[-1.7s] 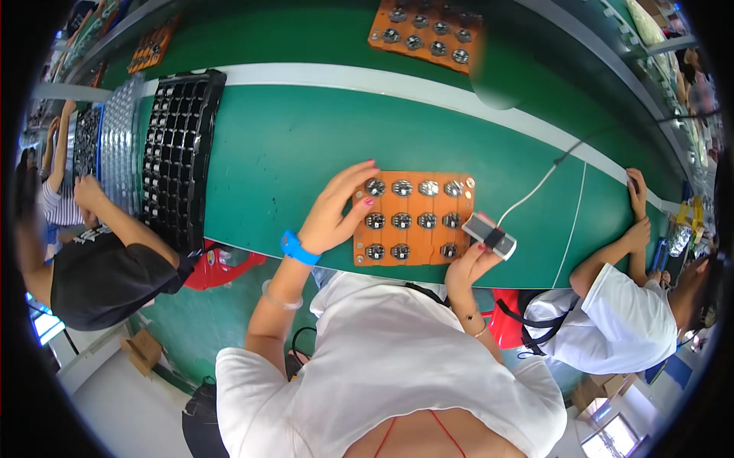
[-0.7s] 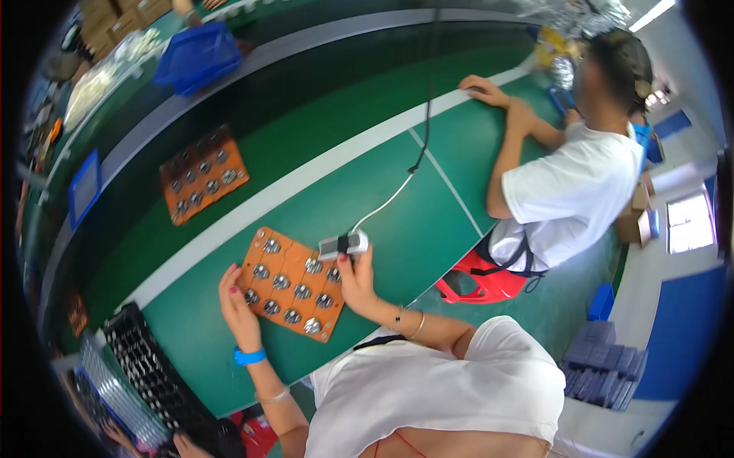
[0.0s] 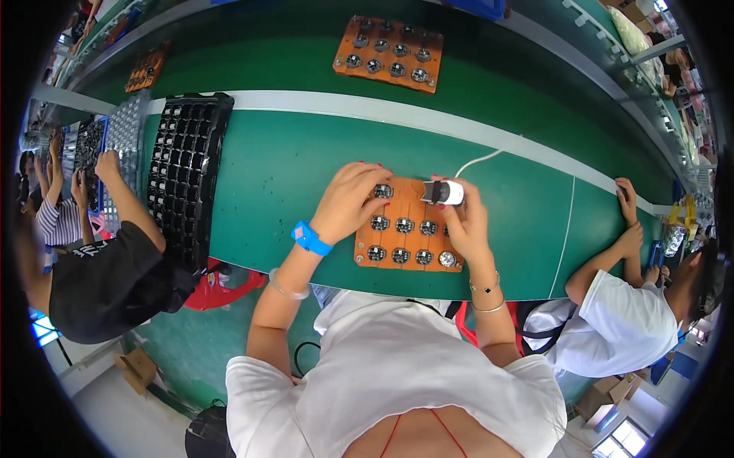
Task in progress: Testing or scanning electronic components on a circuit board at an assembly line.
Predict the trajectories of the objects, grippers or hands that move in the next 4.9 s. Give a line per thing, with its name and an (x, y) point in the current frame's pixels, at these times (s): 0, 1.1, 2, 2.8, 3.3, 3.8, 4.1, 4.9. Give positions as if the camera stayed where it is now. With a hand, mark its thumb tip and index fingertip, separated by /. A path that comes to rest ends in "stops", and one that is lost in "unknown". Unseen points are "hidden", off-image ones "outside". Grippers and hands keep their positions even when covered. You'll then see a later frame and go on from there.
white corded tester: (443, 192) (474, 200) (482, 209) (473, 237) (503, 237) (460, 239) (485, 237) (475, 215)
left hand: (380, 198)/(385, 173) (436, 207)/(446, 180) (462, 213)/(475, 187) (454, 243)/(462, 224) (439, 240)/(448, 217) (440, 244)/(445, 218) (419, 243)/(430, 211) (361, 190)/(367, 175)
right hand: (445, 202)/(448, 179) (471, 209)/(479, 191) (481, 215)/(489, 198) (474, 242)/(478, 226) (496, 242)/(505, 225) (464, 242)/(465, 224) (476, 241)/(486, 224) (468, 225)/(478, 205)

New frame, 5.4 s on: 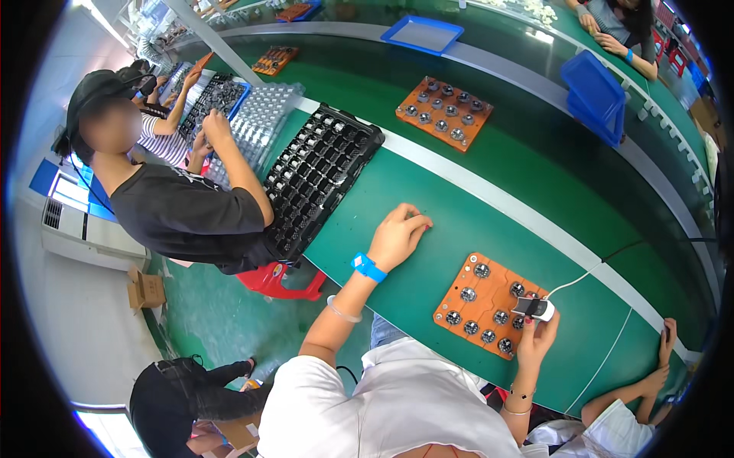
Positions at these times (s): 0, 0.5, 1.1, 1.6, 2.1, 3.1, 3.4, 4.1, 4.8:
white corded tester: (534, 308) (532, 309) (532, 311) (496, 316) (505, 317) (496, 316) (501, 315) (483, 338) (479, 338)
round electronic module: (468, 294) (468, 294) (468, 294) hidden hidden (482, 301) (480, 300) (472, 290) (472, 290)
left hand: (423, 227)/(427, 225) (402, 229)/(407, 227) (394, 241)/(400, 213) (478, 319)/(509, 285) (481, 322)/(516, 288) (475, 314)/(486, 290) (469, 309)/(479, 286) (442, 329)/(447, 316) (457, 336)/(464, 320)
right hand: (528, 317)/(540, 302) (525, 318)/(537, 303) (525, 321)/(539, 305) (494, 322)/(503, 302) (499, 323)/(510, 303) (490, 320)/(502, 302) (498, 320)/(507, 301) (483, 340)/(489, 324) (476, 340)/(483, 322)

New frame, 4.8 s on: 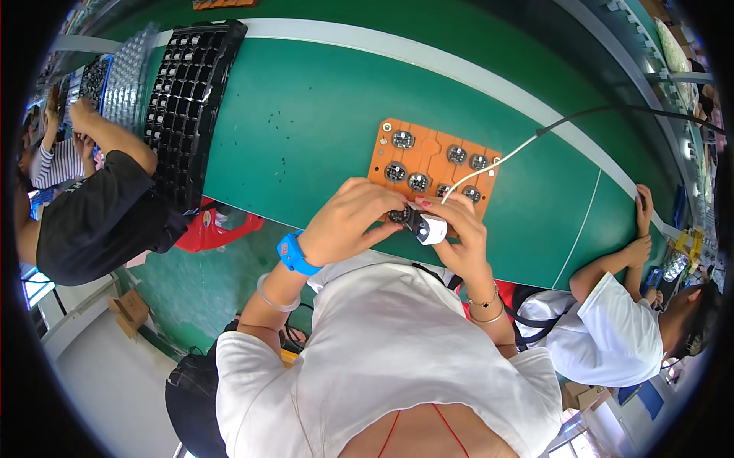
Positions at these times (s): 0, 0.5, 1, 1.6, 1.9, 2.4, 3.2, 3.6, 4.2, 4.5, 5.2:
white corded tester: (427, 227) (457, 211) (440, 220) (443, 217) (446, 216) (462, 207) (457, 211) (456, 210) (454, 210) (469, 209) (465, 209)
round electronic module: (400, 215) (395, 203) (405, 207) (408, 207) (409, 206) (415, 208) (417, 209) (416, 209) (415, 209) (419, 206) (422, 207)
left hand: (398, 230)/(399, 210) (400, 221)/(395, 185) (411, 225)/(414, 187) (411, 226)/(414, 181) (412, 228)/(416, 179) (414, 225)/(411, 176) (417, 231)/(421, 178) (415, 231)/(422, 180) (416, 231)/(423, 178) (417, 225)/(416, 181) (423, 223)/(421, 168)
right hand: (424, 229)/(424, 205) (443, 222)/(451, 195) (433, 224)/(436, 196) (433, 222)/(437, 195) (435, 220)/(439, 194) (454, 221)/(461, 190) (445, 223)/(451, 192) (444, 223)/(449, 192) (441, 221)/(448, 193) (457, 221)/(467, 189) (451, 217)/(453, 192)

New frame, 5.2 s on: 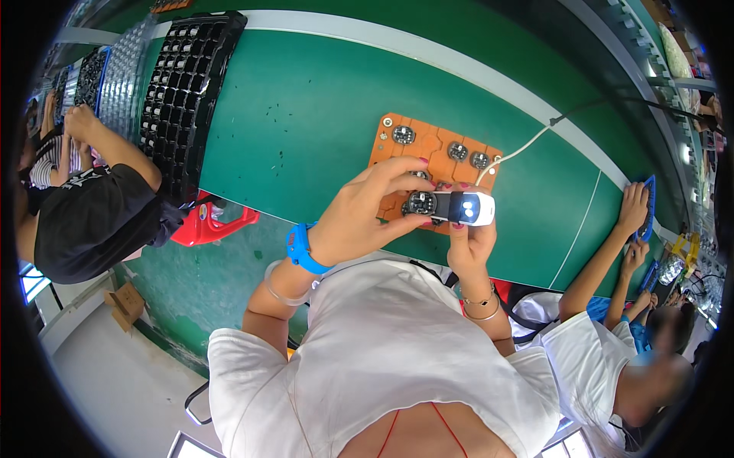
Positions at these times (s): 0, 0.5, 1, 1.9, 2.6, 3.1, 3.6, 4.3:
white corded tester: (464, 207) (499, 207) (457, 230) (505, 221) (473, 238) (510, 233) (504, 238) (501, 211)
round electronic module: (421, 204) (387, 206) hidden hidden (380, 202) stops
round electronic module: hidden (410, 210) (432, 220) hidden hidden (403, 206) stops
round electronic module: hidden (436, 216) (436, 216) (436, 216) (454, 228) hidden hidden (435, 216)
left hand: (422, 220)/(421, 165) (388, 221)/(401, 199) (426, 235)/(434, 211) (410, 222)/(427, 206) (451, 238)/(461, 219) (447, 234)/(464, 219) (456, 235)/(463, 227) (406, 231)/(401, 180)
right hand: (450, 215)/(453, 190) (492, 222)/(501, 190) (449, 232)/(455, 209) (498, 231)/(504, 207) (465, 240)/(472, 219) (505, 242)/(512, 219) (497, 244)/(502, 227) (494, 219)/(504, 204)

